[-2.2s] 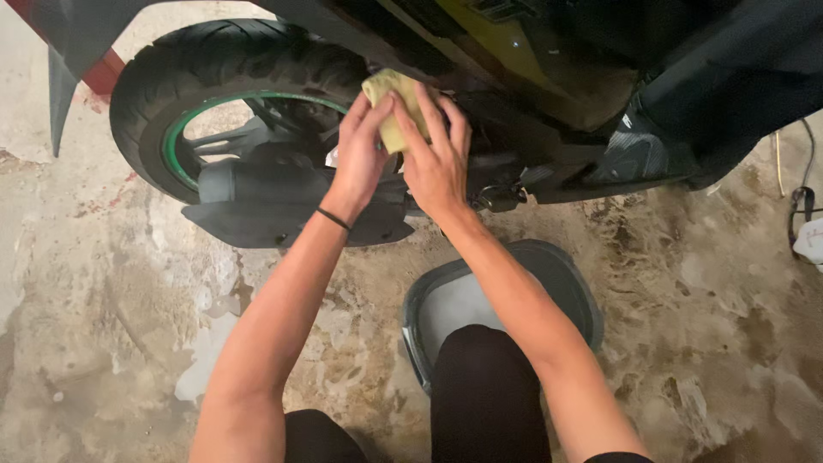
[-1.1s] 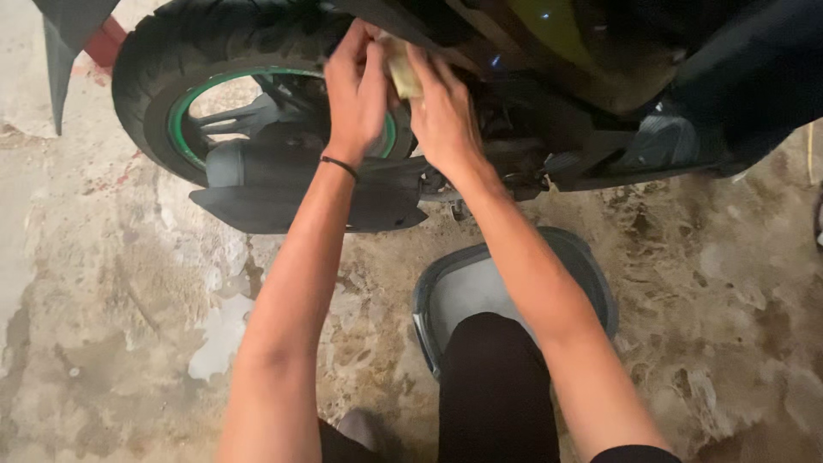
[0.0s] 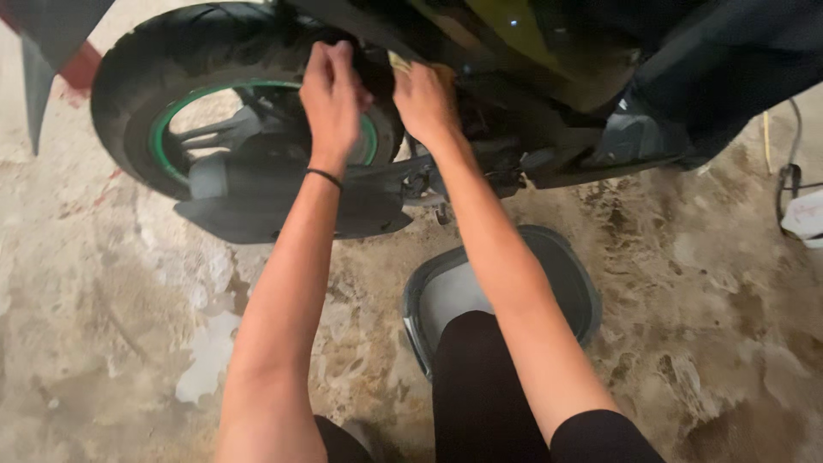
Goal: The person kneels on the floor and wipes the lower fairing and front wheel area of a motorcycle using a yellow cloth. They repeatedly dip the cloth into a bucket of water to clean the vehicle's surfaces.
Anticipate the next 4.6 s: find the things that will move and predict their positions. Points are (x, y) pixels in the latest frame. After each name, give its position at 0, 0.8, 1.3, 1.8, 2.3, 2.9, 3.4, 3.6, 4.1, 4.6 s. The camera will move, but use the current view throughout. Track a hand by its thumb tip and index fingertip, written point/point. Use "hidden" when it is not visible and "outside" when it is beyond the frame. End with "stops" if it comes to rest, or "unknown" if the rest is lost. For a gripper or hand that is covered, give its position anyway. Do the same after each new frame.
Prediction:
yellow cloth: (404, 66) (396, 54) (393, 66) (341, 24) (343, 23) (361, 53) (366, 60) (368, 63) (373, 70) (416, 83)
left hand: (340, 46)/(349, 68) (337, 62)/(353, 70) (323, 54)/(353, 66) (301, 44)/(331, 60) (299, 47)/(333, 64) (317, 53)/(342, 60) (334, 54)/(329, 10) (320, 53)/(313, 9) (330, 47)/(340, 14) (367, 65)/(362, 18)
right hand: (398, 65)/(401, 63) (397, 49)/(390, 42) (410, 93)/(405, 49) (355, 32)/(352, 9) (357, 27)/(355, 19) (374, 71)/(362, 21) outside/(362, 16) (359, 13)/(364, 4) (382, 80)/(365, 30) (419, 96)/(426, 44)

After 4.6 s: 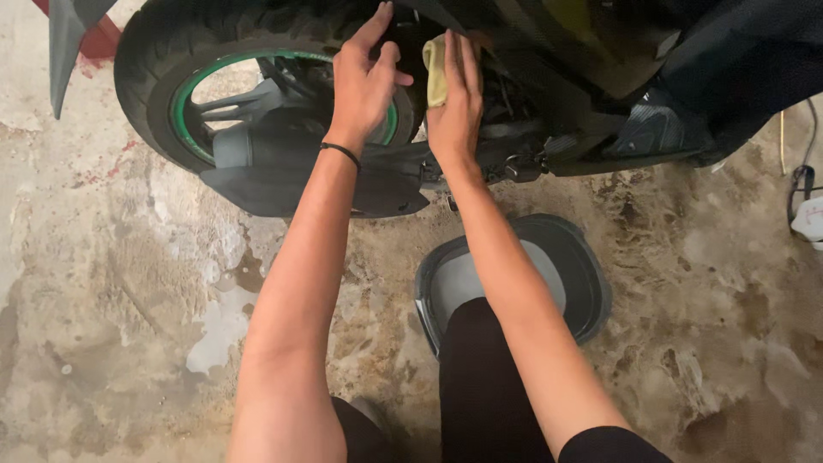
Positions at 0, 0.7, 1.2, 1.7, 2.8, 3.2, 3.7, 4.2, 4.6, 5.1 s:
yellow cloth: (437, 71) (429, 48) (379, 102) hidden (338, 57) (320, 32) (340, 51) (305, 30) (359, 88) (322, 56)
motorcycle wheel with green rim: (279, 108) (279, 108) (285, 108) (290, 122) (289, 126) (290, 119) (301, 132) (303, 133) (300, 130) (296, 129)
left hand: (389, 50)/(386, 1) (381, 51)/(387, 11) (303, 20)/(312, 21) (242, 34)/outside (254, 34)/(263, 17) (271, 41)/(277, 26) (276, 63)/(277, 49) (269, 68)/(229, 18) (268, 71)/(230, 19) (262, 74)/(246, 22)
right hand: (439, 84)/(450, 31) (440, 67)/(433, 23) (386, 120)/(373, 68) unknown

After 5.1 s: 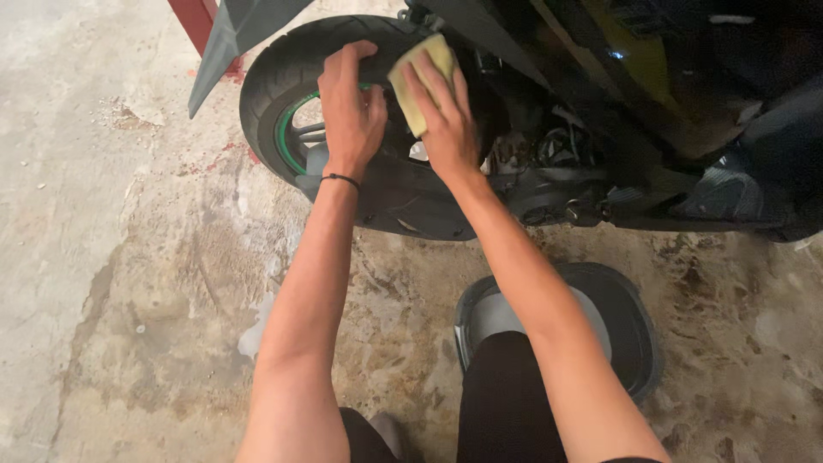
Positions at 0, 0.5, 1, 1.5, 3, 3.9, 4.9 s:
yellow cloth: (422, 82) (428, 85) (449, 128) (425, 79) (444, 132) (430, 86) (457, 121)
left hand: (369, 92)/(368, 48) (376, 92)/(364, 45) (387, 85)/(383, 40) (347, 77)/(353, 58) (312, 89)/(317, 86) (352, 83)/(353, 80) (366, 79)/(366, 78)
right hand: (431, 109)/(406, 63) (438, 118)/(417, 69) (457, 153)/(437, 112) (438, 104)/(410, 70) (460, 136)/(452, 121) (440, 99)/(433, 71) (462, 125)/(458, 102)

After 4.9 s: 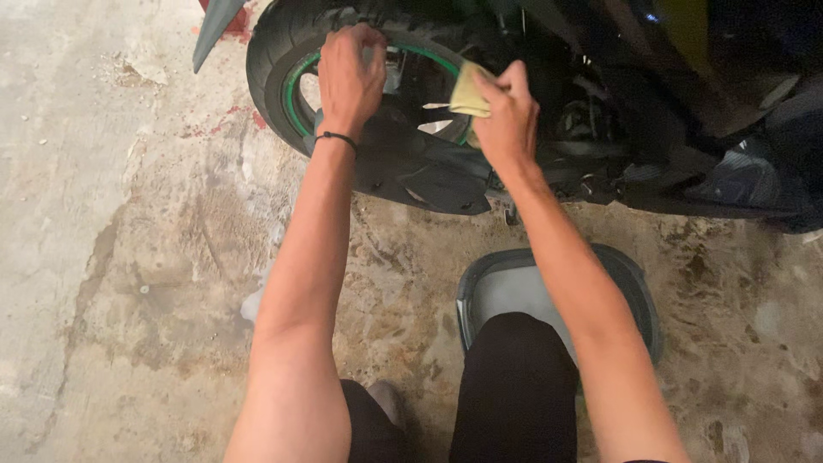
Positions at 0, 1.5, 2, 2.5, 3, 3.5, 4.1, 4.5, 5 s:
yellow cloth: (473, 93) (466, 80) (474, 81) (458, 61) (440, 55) (437, 64) (477, 87) (460, 71) (459, 80)
left hand: (380, 41)/(380, 41) (391, 43)/(392, 39) (395, 44)/(396, 42) (397, 46)/(398, 44) (397, 46)/(397, 46) (393, 48)/(395, 46) (395, 46)/(396, 45) (396, 46)/(394, 46) (387, 53)/(398, 49)
right hand: (478, 97)/(476, 72) (463, 88)/(453, 59) (471, 103)/(450, 66) (460, 87)/(435, 54) (446, 82)/(421, 46) (439, 90)/(418, 57) (473, 110)/(455, 83) (459, 96)/(439, 62) (469, 117)/(439, 72)

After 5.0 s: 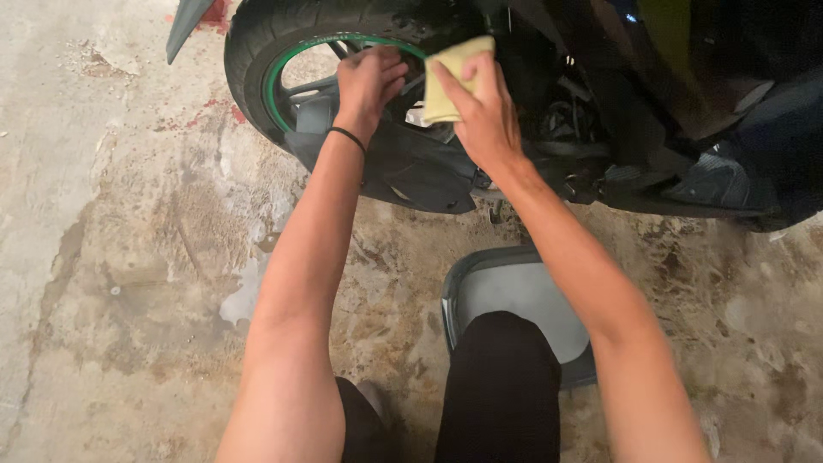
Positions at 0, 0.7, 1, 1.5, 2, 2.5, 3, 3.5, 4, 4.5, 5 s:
yellow cloth: (455, 78) (457, 61) (398, 33) (428, 24) (422, 45) (422, 31) (423, 74) (427, 69) (440, 50) (433, 51) (456, 91)
left hand: (381, 50)/(392, 47) (380, 43)/(383, 45) (351, 32)/(344, 47) (370, 7)/outside (373, 11)/outside (375, 11)/outside (376, 12)/outside (376, 13)/outside (386, 35)/outside (393, 33)/(403, 6) (389, 43)/(398, 6)
right hand: (464, 115)/(436, 69) (451, 83)/(439, 51) (416, 53)/(388, 2) (449, 39)/outside (432, 69)/(406, 25) (442, 57)/outside (435, 83)/(416, 35) (431, 87)/(409, 55) (454, 78)/(428, 34) (435, 77)/(419, 33) (454, 102)/(444, 64)

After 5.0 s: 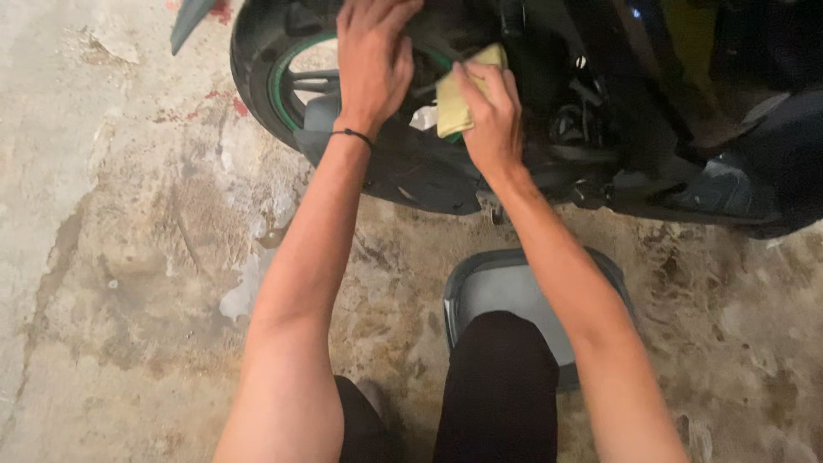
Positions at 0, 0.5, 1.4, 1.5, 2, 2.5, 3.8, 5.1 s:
yellow cloth: (467, 91) (460, 62) (473, 88) (470, 82) (420, 38) (465, 96) (476, 99) (439, 131)
left hand: (401, 39)/(412, 3) (394, 34)/(394, 9) (391, 20)/outside (393, 24)/(409, 0) outside/(369, 10) (391, 4)/(380, 18) (405, 18)/(396, 21) (377, 84)/(390, 83)
right hand: (464, 102)/(457, 63) (466, 94)/(444, 50) (470, 108)/(459, 69) (463, 96)/(460, 57) (447, 44)/(427, 8) (459, 115)/(450, 76) (477, 118)/(472, 87) (455, 134)/(431, 131)

